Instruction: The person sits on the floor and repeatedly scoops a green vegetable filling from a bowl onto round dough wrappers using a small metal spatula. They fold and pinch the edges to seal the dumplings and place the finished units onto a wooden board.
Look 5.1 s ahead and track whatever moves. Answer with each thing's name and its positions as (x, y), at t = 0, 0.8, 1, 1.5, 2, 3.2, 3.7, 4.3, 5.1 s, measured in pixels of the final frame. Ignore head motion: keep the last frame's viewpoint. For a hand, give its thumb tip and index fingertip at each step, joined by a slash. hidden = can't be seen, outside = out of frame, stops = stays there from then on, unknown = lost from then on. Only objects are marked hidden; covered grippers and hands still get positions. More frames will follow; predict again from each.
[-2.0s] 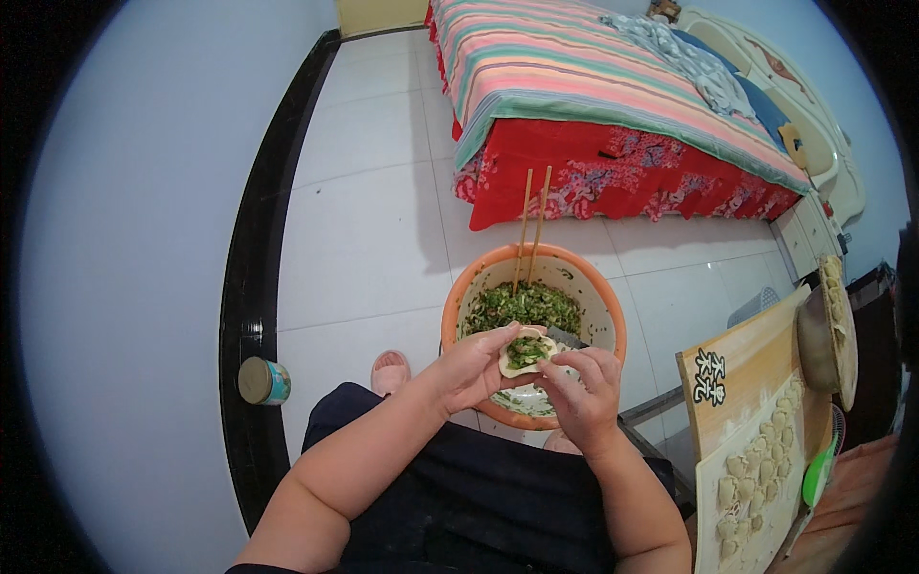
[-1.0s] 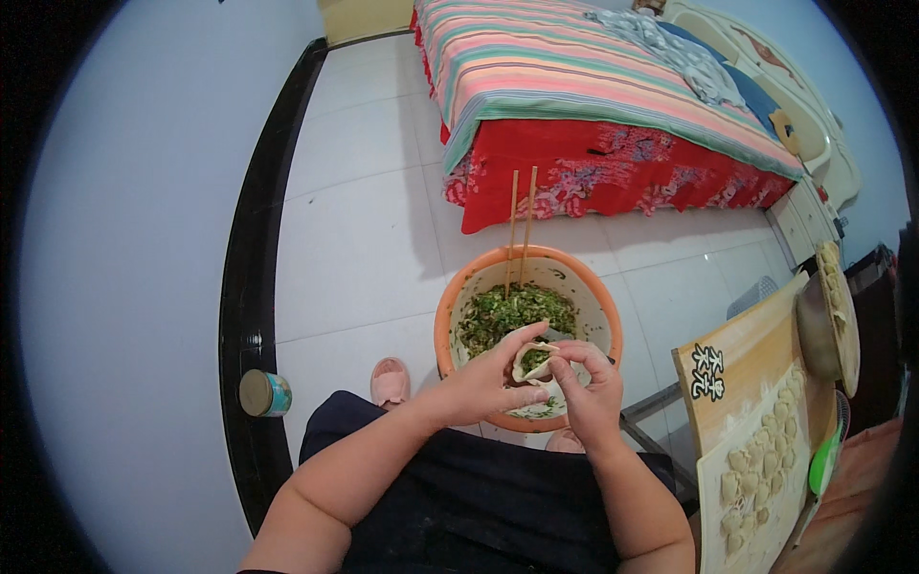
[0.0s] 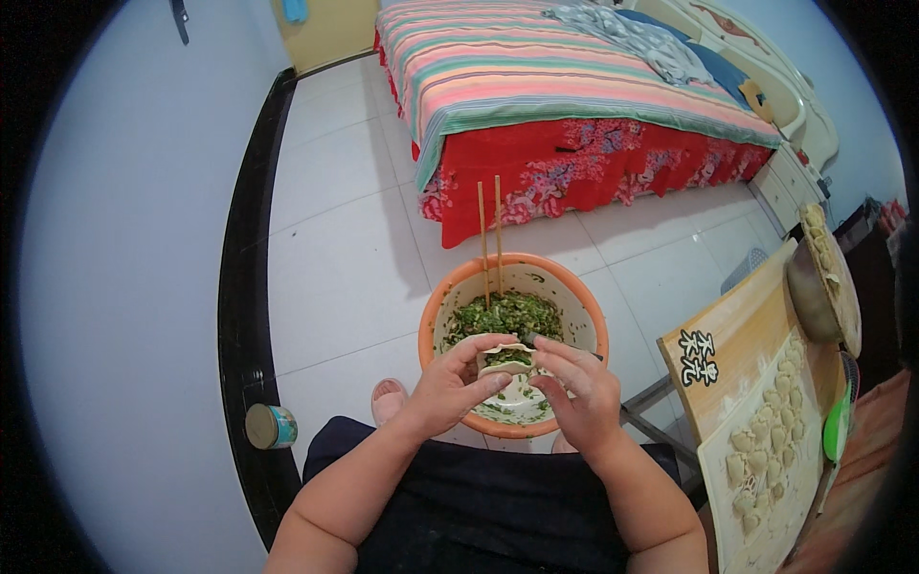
dumpling with green filling: (507, 360) (511, 371) (510, 372) (510, 381) (517, 378) stops
left hand: (505, 381)/(512, 338) (509, 387)/(518, 350) (513, 389)/(518, 349) (516, 396)/(514, 360) (521, 395)/(518, 377) (525, 385)/(532, 348) (525, 385)/(535, 344) (520, 378)/(531, 345) (514, 353)/(526, 333)
right hand: (533, 378)/(538, 358) (536, 375)/(538, 358) (536, 379)/(537, 365) (535, 383)/(535, 368) (535, 385)/(538, 370) (534, 377)/(536, 363) (540, 370)/(537, 358) (534, 367)/(535, 355) (530, 357)/(531, 326)

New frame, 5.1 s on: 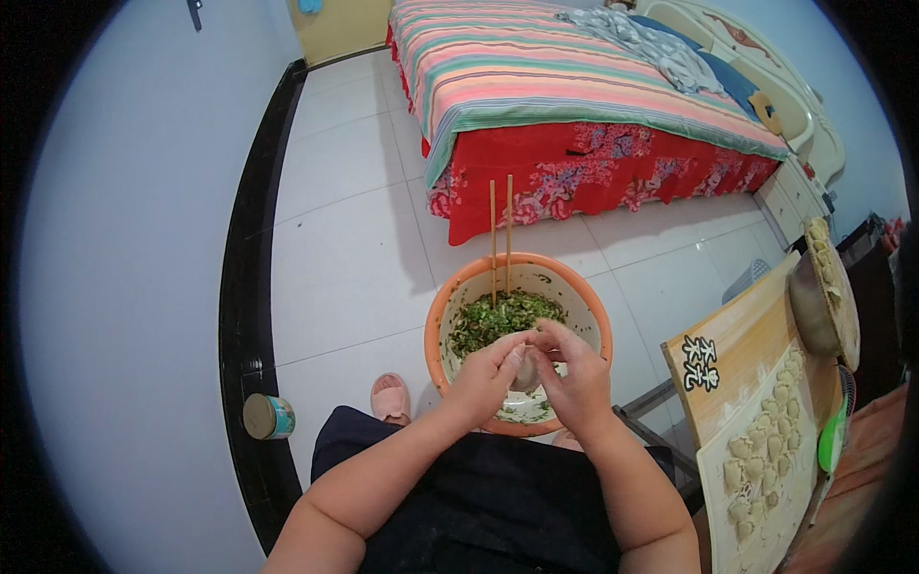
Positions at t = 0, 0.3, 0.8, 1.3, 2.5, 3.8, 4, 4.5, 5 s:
dumpling with green filling: (524, 372) (527, 373) (528, 366) (530, 366) (526, 366) (795, 465) (785, 449) hidden hidden
round dough wrapper: hidden hidden hidden hidden hidden hidden hidden (791, 413) (719, 347)
left hand: (520, 352)/(532, 332) (522, 355)/(531, 335) (522, 359)/(533, 333) (532, 369)/(544, 341) (532, 360)/(541, 349) (665, 437)/(666, 429) (660, 430)/(661, 421) (649, 417)/(652, 408) (616, 386)/(637, 381)
right hand: (536, 356)/(539, 326) (539, 357)/(539, 329) (540, 360)/(545, 327) (546, 355)/(552, 324) (542, 366)/(550, 333) (789, 465)/(797, 455) (794, 437)/(797, 430) (794, 414)/(799, 412) (740, 343)/(730, 340)

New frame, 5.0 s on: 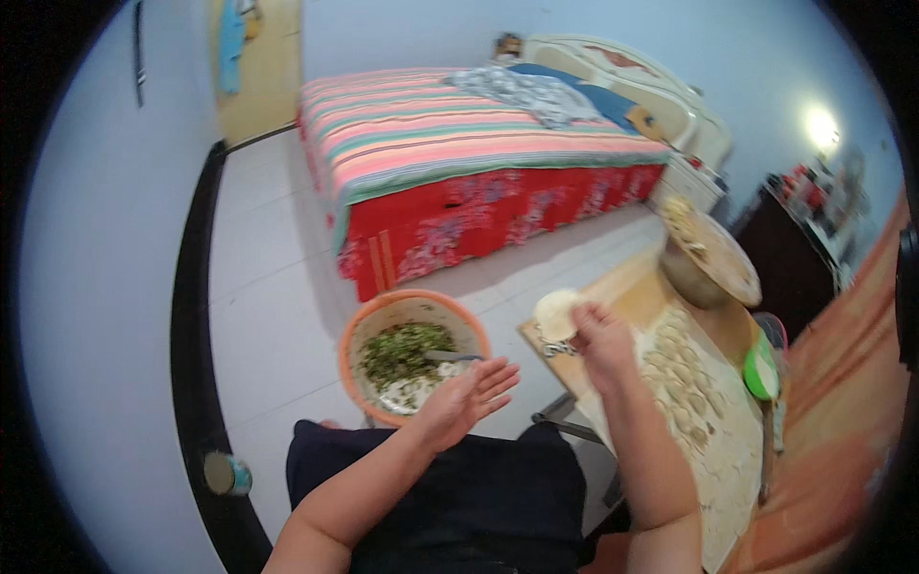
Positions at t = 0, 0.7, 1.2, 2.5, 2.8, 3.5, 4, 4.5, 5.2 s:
round dough wrapper: (559, 314) (395, 362) (363, 353) (352, 352) (356, 354) (377, 362) (379, 357) (388, 359) (361, 352)
small metal spatula: (451, 356) (449, 358) (449, 359) (388, 372) (398, 392) (459, 337) (420, 349) (433, 347) (425, 378)
left hand: (473, 360)/(500, 360) (386, 345)/(405, 340) (349, 342)/(363, 333) (336, 341)/(352, 332) (339, 343)/(357, 335) (356, 349)/(377, 345) (355, 338)/(381, 333) (362, 341)/(389, 338) (335, 340)/(360, 336)
right hand: (575, 306)/(569, 307) (415, 367)/(408, 354) (469, 367)/(465, 357) (395, 380)/(398, 375) (413, 383)/(416, 389) (488, 326)/(475, 338) (459, 353)/(452, 350) (473, 348)/(467, 341) (443, 366)/(439, 369)

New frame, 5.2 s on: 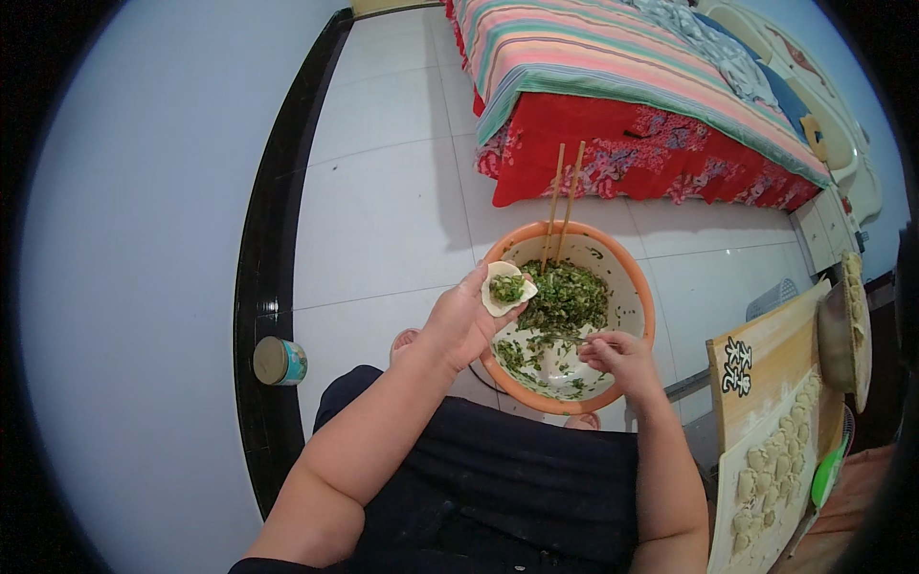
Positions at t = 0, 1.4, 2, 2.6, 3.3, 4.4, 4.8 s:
round dough wrapper: (505, 288) (512, 293) (528, 308) (534, 313) (539, 318) (548, 325) (541, 320)
small metal spatula: (566, 339) (606, 318) (578, 320) (592, 311) (624, 323) (608, 348) (625, 324)
left hand: (476, 263)/(509, 265) (487, 268)/(518, 269) (507, 272)/(542, 278) (512, 274)/(548, 285) (514, 276)/(550, 287) (531, 286)/(563, 302) (522, 283)/(555, 293)
right hand: (597, 336)/(587, 336) (656, 325)/(635, 324) (635, 351)/(626, 336) (649, 340)/(642, 327) (678, 331)/(672, 331) (653, 352)/(652, 349) (679, 323)/(674, 325)

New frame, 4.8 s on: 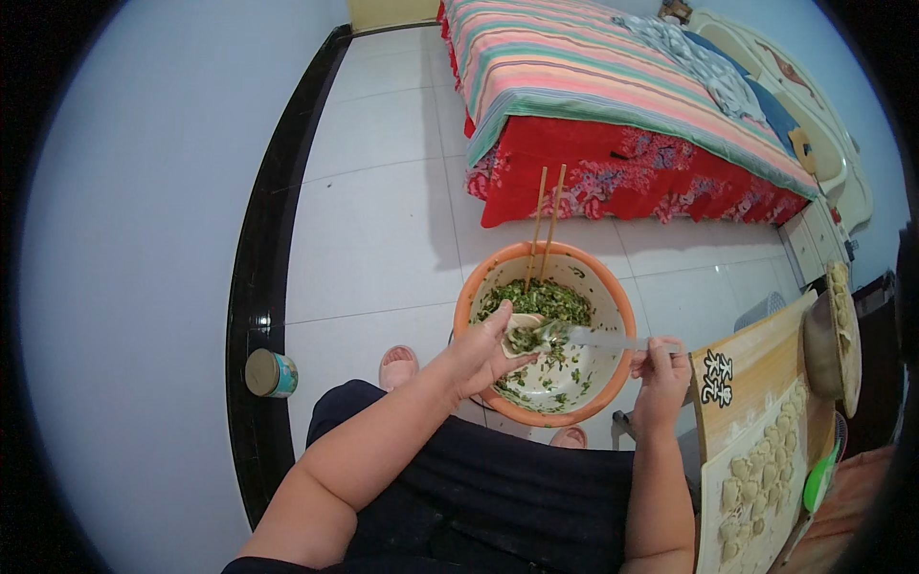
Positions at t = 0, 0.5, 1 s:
round dough wrapper: (524, 336) (529, 337) (540, 353)
small metal spatula: (606, 340) (577, 335) hidden
left hand: (506, 301)/(538, 311) (505, 302)/(539, 310) (522, 320)/(554, 329)
right hand: (659, 338)/(654, 340) (597, 340)/(604, 331) (559, 385)/(573, 353)

